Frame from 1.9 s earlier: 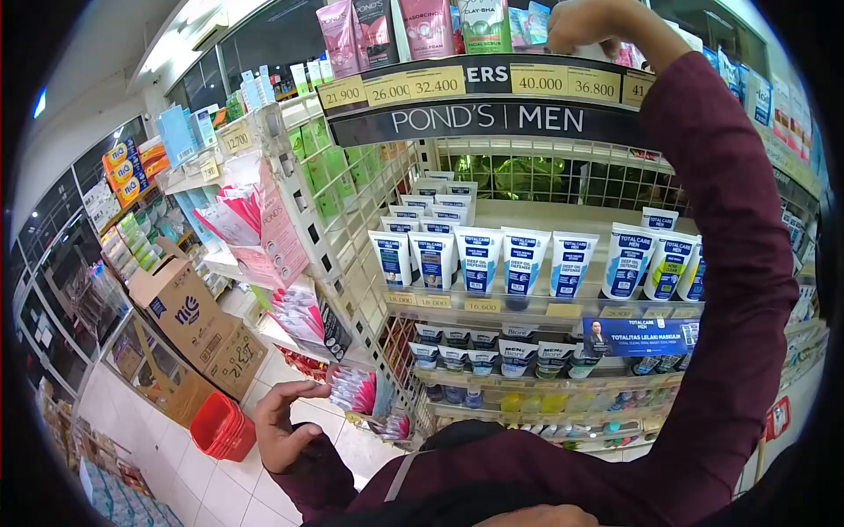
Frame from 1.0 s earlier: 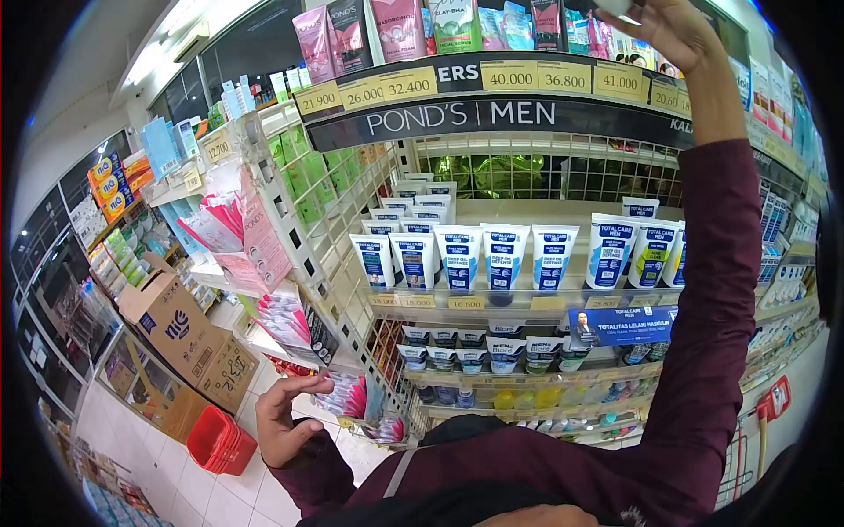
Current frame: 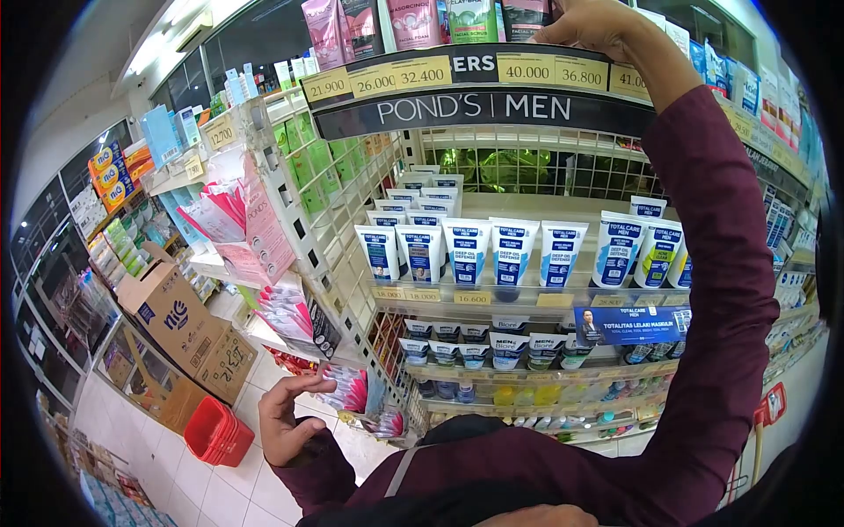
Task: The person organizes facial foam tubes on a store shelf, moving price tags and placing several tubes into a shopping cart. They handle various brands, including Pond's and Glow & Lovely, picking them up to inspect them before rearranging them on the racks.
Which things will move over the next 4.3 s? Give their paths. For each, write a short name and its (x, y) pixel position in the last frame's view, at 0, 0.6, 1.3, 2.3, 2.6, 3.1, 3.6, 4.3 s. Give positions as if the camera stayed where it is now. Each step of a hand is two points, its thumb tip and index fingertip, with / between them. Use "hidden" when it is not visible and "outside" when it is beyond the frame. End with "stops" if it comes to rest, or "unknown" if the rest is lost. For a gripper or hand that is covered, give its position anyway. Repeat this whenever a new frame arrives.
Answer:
yellow 40.000 price tag: (525, 70) (525, 70) (524, 69) (525, 70) (525, 71) (497, 72) (483, 74) (485, 73)
left hand: (325, 426)/(313, 374) (405, 284)/(369, 198) (464, 82)/(461, 44) (489, 104)/(459, 55) (489, 98)/(461, 55) (485, 104)/(459, 55) (483, 105)/(457, 57) unknown
right hand: (529, 48)/(516, 29) (572, 8)/outside (551, 66)/(547, 46) (546, 66)/(542, 48) (550, 63)/(544, 52) (527, 60)/(515, 55) (520, 62)/(497, 55) (596, 80)/(570, 53)

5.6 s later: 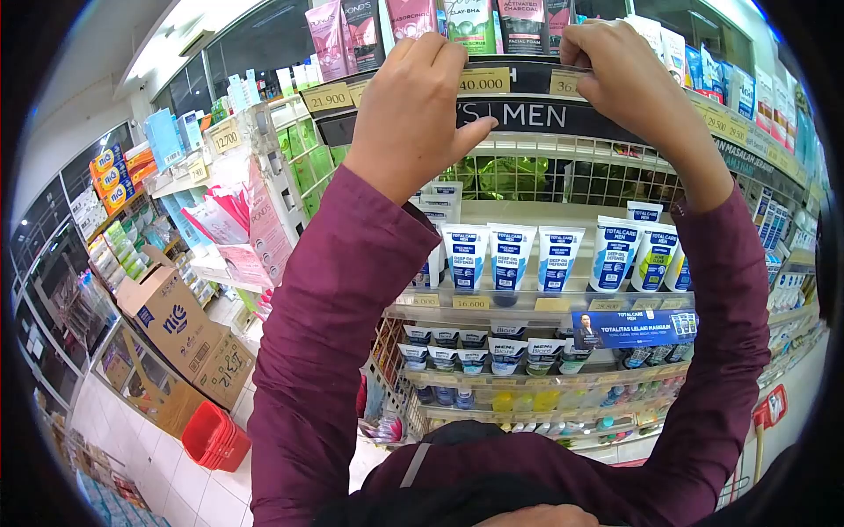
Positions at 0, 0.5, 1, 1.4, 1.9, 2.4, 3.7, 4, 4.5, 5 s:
yellow 36.800 price tag: (571, 86) (563, 85) (550, 78) (541, 72) (537, 78) stops
right hand: (585, 71)/(579, 54) (569, 74)/(570, 63) (558, 65)/(539, 54) (578, 55)/(557, 36) (569, 72)/(557, 52) (567, 78)/(560, 63) (558, 70)/(558, 67) (563, 62)/(557, 64) (600, 51)/(581, 22) (555, 15)/(571, 12)

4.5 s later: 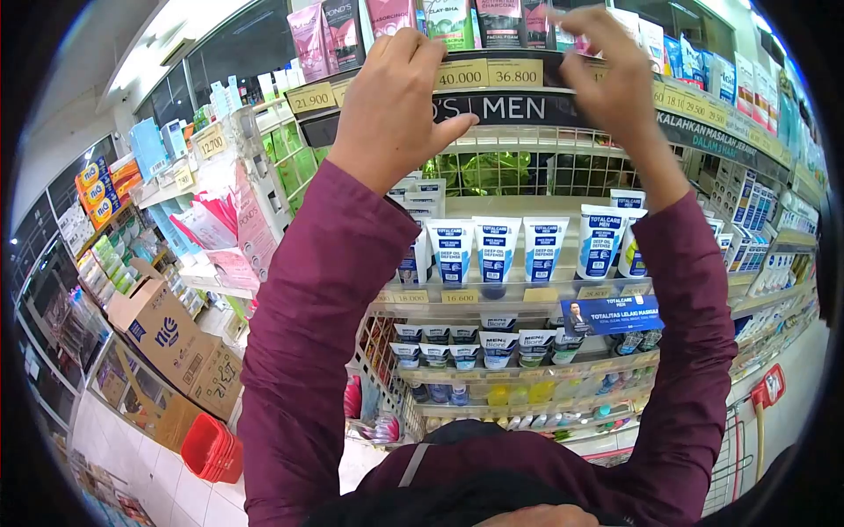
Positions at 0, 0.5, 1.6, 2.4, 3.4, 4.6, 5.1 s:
black and pink Pond's charcoal tube: (535, 22) (535, 17) (573, 246) outside hidden hidden hidden
left hand: (464, 108)/(443, 53) (448, 135)/(455, 36) (352, 418)/(295, 362) (327, 442)/(286, 398) (299, 441)/(270, 412) (299, 438)/(271, 404) (304, 455)/(285, 404)
right hand: (577, 43)/(557, 16) (532, 10)/(549, 7) (582, 297)/(600, 317) outside outside outside unknown

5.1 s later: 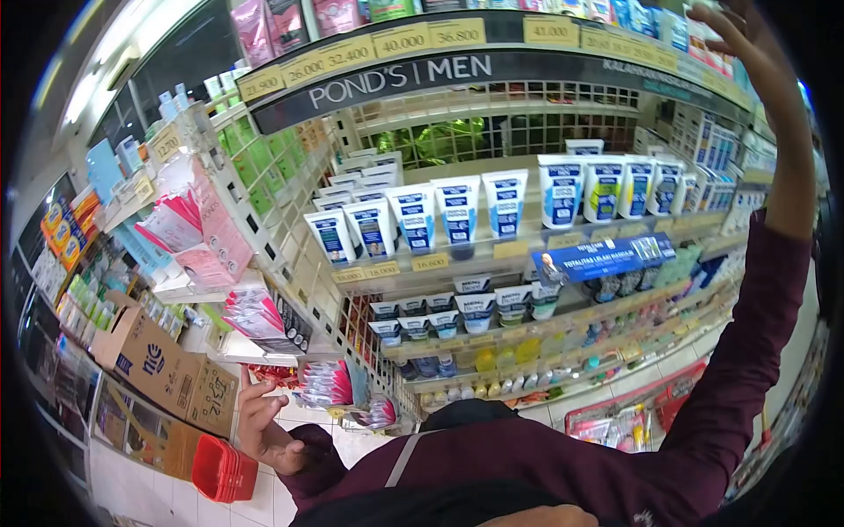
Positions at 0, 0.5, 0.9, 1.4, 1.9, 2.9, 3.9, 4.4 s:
black Pond's tube with white cap: hidden hidden (583, 472) (583, 472) (583, 472) (646, 444) (621, 314) (656, 274)
red wire shopping cart: (636, 419) (636, 419) (670, 452) (711, 419) (751, 332) stops
left hand: (303, 447)/(275, 398) (326, 465)/(314, 415) (415, 463)/(419, 416) (520, 440)/(520, 400) (596, 393)/(583, 366) (619, 375)/(612, 351) (543, 426)/(531, 405) (461, 416)/(446, 394)
right hand: (697, 10)/outside (642, 413)/(655, 396) (561, 475)/(571, 470) (586, 468)/(591, 467) (629, 444)/(628, 447) (674, 409)/(678, 411) (696, 293)/(662, 278) (690, 284)/(645, 250)

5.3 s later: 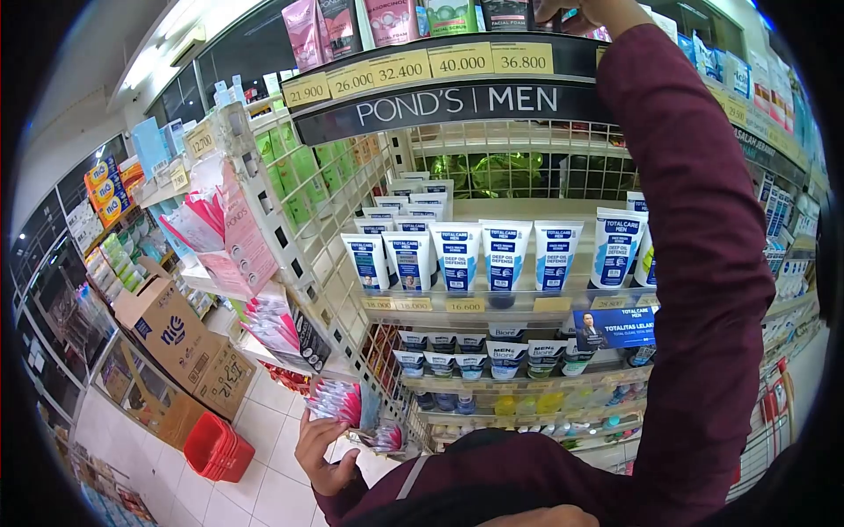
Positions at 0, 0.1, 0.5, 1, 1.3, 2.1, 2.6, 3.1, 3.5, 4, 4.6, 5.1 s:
pink and teal Pond's tube: (590, 511) (590, 511) (590, 511) (590, 511) (590, 511) (590, 511) (590, 511) (590, 511) (628, 498) (674, 476) (733, 372) (744, 362)
left hand: (363, 450)/(344, 427) (364, 449)/(344, 425) (371, 446)/(349, 423) (380, 443)/(361, 422) (381, 440)/(360, 419) unknown
right hand: (532, 21)/(531, 12) (528, 26)/(524, 18) (510, 20)/(498, 16) (514, 13)/(488, 11) (514, 18)/(490, 15) unknown

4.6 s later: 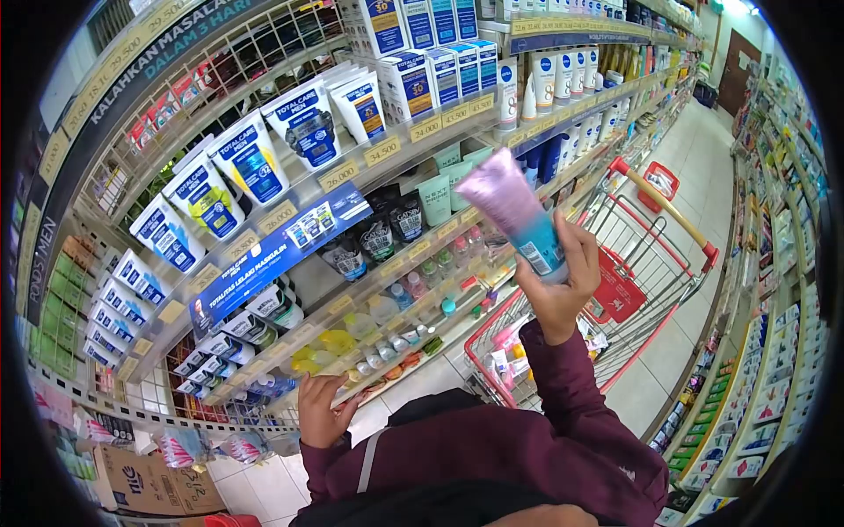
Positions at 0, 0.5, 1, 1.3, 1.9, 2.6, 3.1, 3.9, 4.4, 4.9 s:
yellow 41.000 price tag: (53, 158) (53, 158) (53, 158) (53, 158) (53, 158) (53, 158) (53, 158) (53, 158) (53, 157) (62, 143)
pink and teal Pond's tube: (516, 215) (506, 220) (426, 228) (346, 202) (119, 141) hidden hidden hidden hidden hidden
left hand: (360, 400)/(346, 380) (352, 406)/(337, 386) (335, 418)/(316, 401) (313, 428)/(293, 412) (244, 439)/(227, 429) (233, 450)/(216, 442) (233, 452)/(215, 442) (96, 407)/(71, 385) unknown
right hand: (524, 258)/(558, 209) (516, 259)/(529, 203) (478, 231)/(423, 240) (397, 204)/(361, 202) unknown

